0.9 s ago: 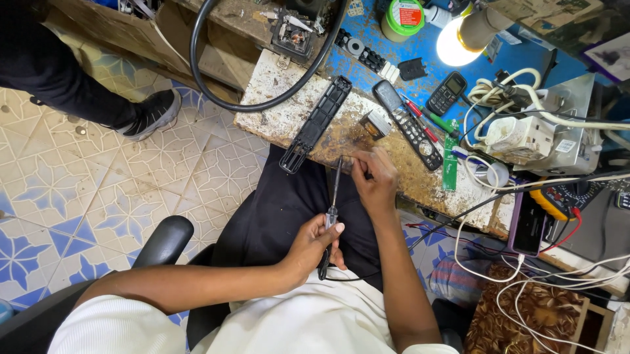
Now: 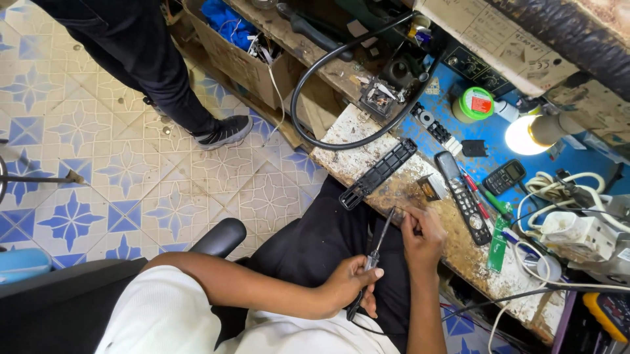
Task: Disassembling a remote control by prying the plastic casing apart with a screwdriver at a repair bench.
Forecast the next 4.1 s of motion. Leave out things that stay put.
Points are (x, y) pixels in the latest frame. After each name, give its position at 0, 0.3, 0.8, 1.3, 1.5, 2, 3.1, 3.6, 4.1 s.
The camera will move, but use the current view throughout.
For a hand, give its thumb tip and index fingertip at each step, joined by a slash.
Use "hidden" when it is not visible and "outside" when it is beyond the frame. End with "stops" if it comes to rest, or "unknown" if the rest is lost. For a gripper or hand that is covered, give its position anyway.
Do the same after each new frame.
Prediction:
soldering iron with black handle: (372, 262) (371, 262) (371, 263) (374, 258) (376, 255) (382, 249) (445, 261) outside outside
left hand: (383, 269)/(370, 276) (383, 269)/(371, 276) (383, 269)/(369, 276) (384, 266)/(373, 275) (384, 263)/(379, 273) (390, 260)/(394, 269) (397, 288)/(426, 270) unknown
right hand: (409, 211)/(404, 212) (408, 212)/(404, 212) (411, 212)/(406, 212) (423, 212)/(421, 201) (426, 215)/(424, 202) (429, 239)/(434, 236) (437, 285)/(431, 266) outside outside

